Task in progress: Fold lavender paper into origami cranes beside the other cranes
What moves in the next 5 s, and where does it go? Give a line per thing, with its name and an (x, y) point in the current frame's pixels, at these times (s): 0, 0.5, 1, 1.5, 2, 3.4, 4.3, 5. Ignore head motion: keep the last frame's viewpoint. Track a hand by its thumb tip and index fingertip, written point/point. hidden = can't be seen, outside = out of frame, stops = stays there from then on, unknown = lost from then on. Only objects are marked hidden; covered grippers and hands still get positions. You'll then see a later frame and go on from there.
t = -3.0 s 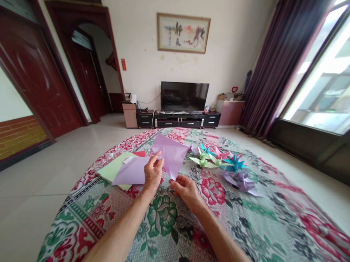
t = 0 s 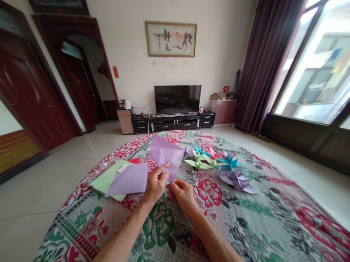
creased lavender origami paper: (166, 156) (166, 158) (167, 159) (169, 164) (174, 171) stops
left hand: (168, 173)/(168, 165) (166, 171)/(166, 163) (164, 169)/(161, 159) (162, 168)/(161, 159) (167, 173)/(170, 171) (172, 180)/(174, 182) (170, 178)/(173, 176) (171, 181)/(172, 173)
right hand: (169, 182)/(169, 185) (169, 184)/(169, 187) (168, 183)/(169, 188) (172, 187)/(172, 191) (176, 188)/(175, 192) (179, 194)/(173, 194) (181, 197)/(173, 200) (181, 198)/(175, 202)

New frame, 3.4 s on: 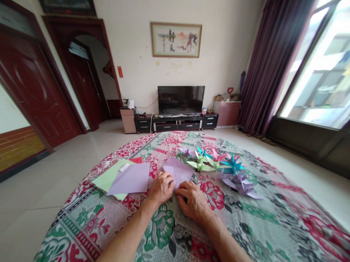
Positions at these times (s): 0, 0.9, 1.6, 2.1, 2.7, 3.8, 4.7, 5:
creased lavender origami paper: (178, 172) (177, 172) (177, 171) (178, 172) (177, 173) (176, 182) (176, 192) (177, 188)
left hand: (173, 181)/(176, 183) (172, 179)/(175, 177) (173, 182)/(174, 174) (170, 177)/(174, 174) (163, 168)/(167, 165) (168, 184)/(175, 182) (167, 182)/(174, 184) (162, 182)/(170, 184)
right hand: (180, 196)/(175, 195) (182, 199)/(174, 201) (183, 200)/(176, 204) (182, 200)/(176, 203) (183, 200)/(176, 202) (192, 200)/(182, 189) (186, 208)/(181, 209) (190, 193)/(187, 195)

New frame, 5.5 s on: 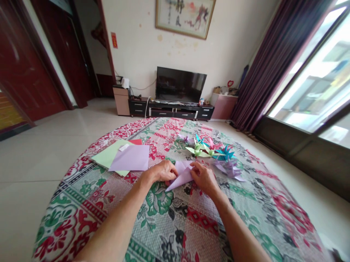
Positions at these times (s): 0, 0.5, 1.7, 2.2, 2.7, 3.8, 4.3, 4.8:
left hand: (173, 178)/(178, 180) (180, 174)/(182, 177) (183, 180)/(186, 179) (182, 180)/(185, 179) (182, 182)/(185, 180) (179, 184)/(183, 184) (178, 184)/(185, 181) (176, 185)/(185, 181)
right hand: (193, 171)/(189, 166) (194, 174)/(189, 169) (194, 173)/(189, 168) (193, 173)/(189, 173) (188, 175)/(188, 175) (183, 181)/(187, 174) (188, 180)/(187, 174) (198, 176)/(195, 174)

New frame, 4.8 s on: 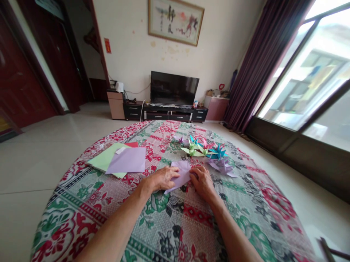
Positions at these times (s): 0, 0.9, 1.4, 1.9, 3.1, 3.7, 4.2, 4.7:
creased lavender origami paper: (180, 175) (178, 174) (177, 174) (177, 174) (176, 171) (175, 165) (173, 162) (173, 162)
left hand: (172, 184)/(181, 179) (167, 185)/(181, 177) (165, 183)/(180, 177) (166, 186)/(181, 176) (168, 174)/(170, 170) (173, 169)/(174, 165) (175, 170)/(179, 171) (172, 179)/(179, 170)
right hand: (192, 174)/(190, 173) (176, 187)/(175, 181) (172, 190)/(174, 180) (173, 192)/(173, 181) (174, 186)/(173, 182) (181, 175)/(179, 173) (181, 177)/(178, 176) (182, 183)/(178, 183)

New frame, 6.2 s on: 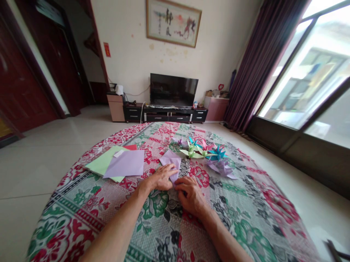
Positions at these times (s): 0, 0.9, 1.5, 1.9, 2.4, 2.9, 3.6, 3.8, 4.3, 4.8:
creased lavender origami paper: (172, 164) (172, 164) (171, 164) (171, 164) (173, 173) (176, 175) (176, 169) stops
left hand: (169, 183)/(179, 173) (169, 183)/(179, 171) (168, 182)/(178, 167) (166, 171)/(169, 157) (161, 171)/(170, 157) (162, 173)/(172, 164) (163, 167)/(166, 166) (162, 163)/(166, 162) (168, 170)/(172, 168) (166, 164)/(169, 155)
right hand: (181, 191)/(173, 191) (181, 176)/(176, 172) (180, 168)/(178, 159) (175, 170)/(175, 154) (186, 175)/(179, 169) (192, 180)/(186, 179) (189, 179)/(185, 173) (182, 177)/(182, 169) (192, 178)/(187, 174) (188, 167)/(190, 166)

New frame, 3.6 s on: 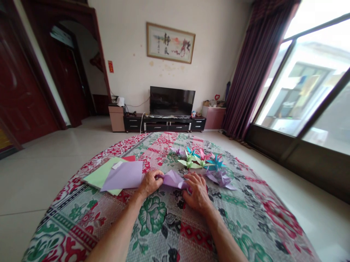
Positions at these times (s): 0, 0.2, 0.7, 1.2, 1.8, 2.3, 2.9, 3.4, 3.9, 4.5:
left hand: (161, 178)/(164, 177) (160, 174)/(164, 173) (166, 181)/(170, 180) (164, 175)/(167, 166) (164, 176)/(165, 165) (165, 174)/(164, 160) (167, 175)/(163, 160) (166, 172)/(162, 161) stops
right hand: (187, 191)/(183, 185) (180, 189)/(180, 180) (190, 189)/(185, 185) (186, 178)/(188, 176) (187, 180)/(189, 172) (187, 178)/(194, 167) (189, 177)/(190, 167) (188, 177)/(188, 171) stops

